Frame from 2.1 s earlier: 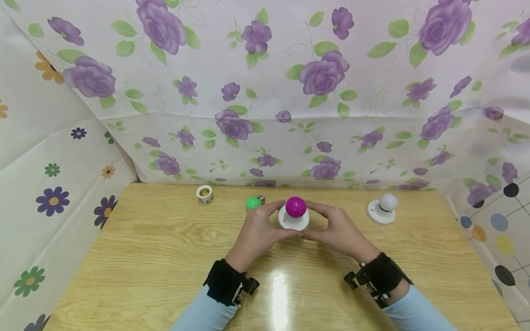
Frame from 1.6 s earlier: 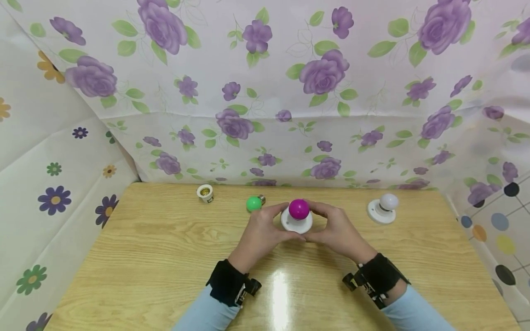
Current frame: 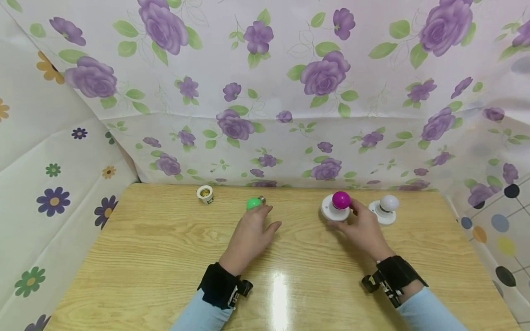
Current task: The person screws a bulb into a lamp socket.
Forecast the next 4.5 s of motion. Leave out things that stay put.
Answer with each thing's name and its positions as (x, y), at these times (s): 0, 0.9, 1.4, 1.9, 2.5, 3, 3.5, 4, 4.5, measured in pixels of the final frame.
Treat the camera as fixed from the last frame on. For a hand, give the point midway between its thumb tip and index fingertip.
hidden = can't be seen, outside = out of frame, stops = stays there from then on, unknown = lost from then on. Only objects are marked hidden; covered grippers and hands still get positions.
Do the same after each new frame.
left hand: (273, 214) (274, 218) (275, 219) (275, 219) (266, 207) (233, 189) (205, 189) (207, 194) (208, 195)
right hand: (330, 209) (338, 211) (339, 212) (338, 214) (346, 204) (330, 207) (319, 216) unknown

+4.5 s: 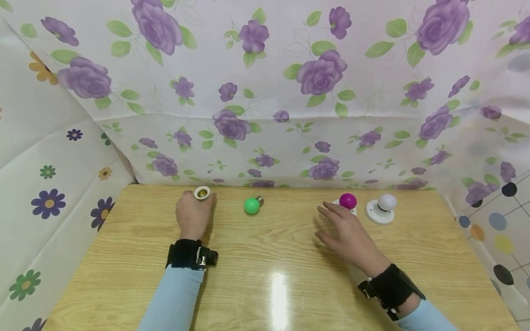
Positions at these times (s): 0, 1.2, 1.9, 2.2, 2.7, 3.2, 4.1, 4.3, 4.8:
small white lamp socket: (202, 194) (219, 197) (235, 206) (234, 205) (230, 205) (229, 204) (234, 205) (233, 205) (238, 205)
green light bulb: (252, 205) (252, 205) (252, 205) (252, 205) (252, 205) (252, 205) (253, 212) (253, 216) (271, 214)
left hand: (206, 196) (222, 197) (237, 205) (236, 204) (233, 203) (232, 203) (235, 204) stops
right hand: (313, 219) (302, 218) (283, 210) (271, 208) (257, 207) (250, 209) (253, 212) (251, 214) (266, 213)

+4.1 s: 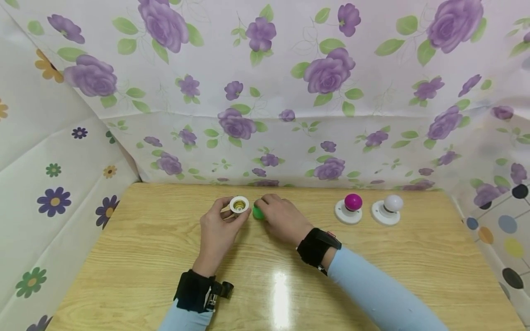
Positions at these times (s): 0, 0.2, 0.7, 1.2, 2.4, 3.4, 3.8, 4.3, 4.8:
small white lamp socket: (239, 205) (238, 205) (243, 205) (261, 205) (280, 208) (285, 210) (285, 212) stops
green light bulb: (258, 212) (258, 216) (276, 214) (300, 209) (308, 188) (296, 194) (293, 200) (291, 206) (292, 205)
left hand: (240, 204) (239, 204) (243, 204) (261, 205) (279, 207) (284, 210) stops
right hand: (257, 211) (255, 214) (270, 213) (292, 209) (301, 188) (290, 192) (287, 199) (286, 205) (287, 204)

